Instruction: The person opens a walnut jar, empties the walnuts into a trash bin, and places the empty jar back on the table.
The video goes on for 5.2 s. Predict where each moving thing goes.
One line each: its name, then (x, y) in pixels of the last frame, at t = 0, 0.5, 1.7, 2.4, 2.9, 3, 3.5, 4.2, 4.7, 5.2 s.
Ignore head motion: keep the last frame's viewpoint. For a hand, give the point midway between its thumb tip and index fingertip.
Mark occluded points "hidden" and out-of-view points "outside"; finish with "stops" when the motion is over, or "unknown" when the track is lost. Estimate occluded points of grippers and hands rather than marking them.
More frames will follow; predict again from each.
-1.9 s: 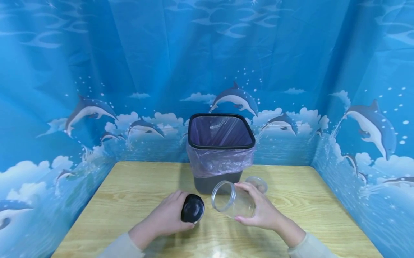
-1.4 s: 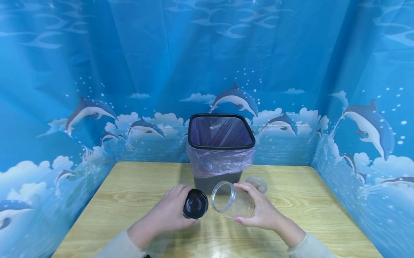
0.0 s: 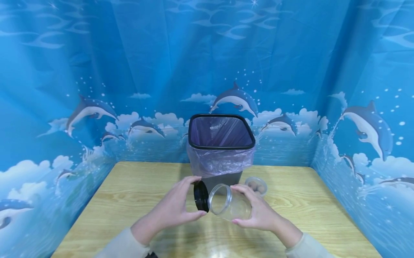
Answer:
black jar lid: (201, 196) (204, 195) (209, 198) (211, 200) (211, 201) (211, 201) (211, 203) (211, 201) stops
left hand: (202, 195) (205, 196) (217, 198) (219, 199) (219, 199) (219, 200) (218, 204) (216, 200) (213, 196) (213, 198)

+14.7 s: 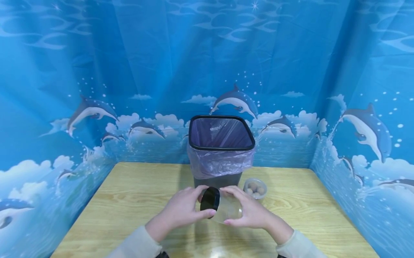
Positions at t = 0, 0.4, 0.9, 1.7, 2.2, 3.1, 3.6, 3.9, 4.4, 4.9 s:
black jar lid: (210, 201) (210, 201) (210, 203) (210, 202) (209, 202) (206, 205) (201, 206) (197, 206) (190, 204) (184, 202)
empty clear plastic jar: (226, 207) (225, 207) (226, 208) (226, 207) (225, 207) (222, 210) (217, 211) (211, 212) (201, 210) (194, 208)
left hand: (212, 200) (212, 201) (212, 202) (212, 201) (211, 201) (208, 205) (203, 204) (199, 204) (192, 202) (185, 200)
right hand: (221, 206) (221, 207) (221, 208) (221, 208) (221, 208) (219, 211) (221, 208) (225, 207) (232, 203) (241, 199)

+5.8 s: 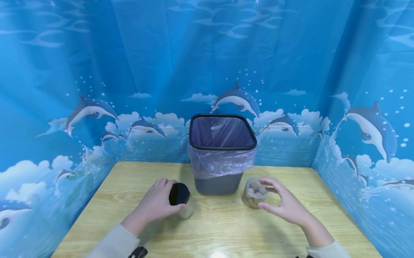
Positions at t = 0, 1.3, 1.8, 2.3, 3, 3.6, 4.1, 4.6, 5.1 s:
black jar lid: (179, 194) (178, 187) (177, 186) stops
empty clear plastic jar: (183, 202) (178, 196) stops
left hand: (181, 193) (178, 184) (178, 184) (178, 184) (180, 187) (188, 192) (195, 193) (203, 195) (208, 196)
right hand: (259, 192) (269, 189) (273, 189) (275, 189) (275, 191) (274, 191) (272, 191) (269, 190) (266, 190)

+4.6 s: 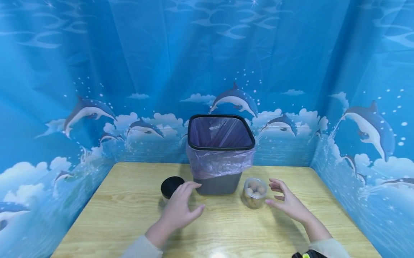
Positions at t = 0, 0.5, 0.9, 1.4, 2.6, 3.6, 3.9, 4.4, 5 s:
clear jar of walnuts: (254, 193) (254, 193) (254, 193) (255, 193) (255, 194) (253, 199) (250, 201) (246, 202) (243, 203)
left hand: (202, 196) (207, 196) (212, 198) (216, 200) (224, 198) (234, 198) (238, 198) (240, 199) (241, 201)
right hand: (268, 190) (264, 190) (262, 190) (259, 190) (256, 192) (253, 199) (250, 202) (246, 203) (242, 204)

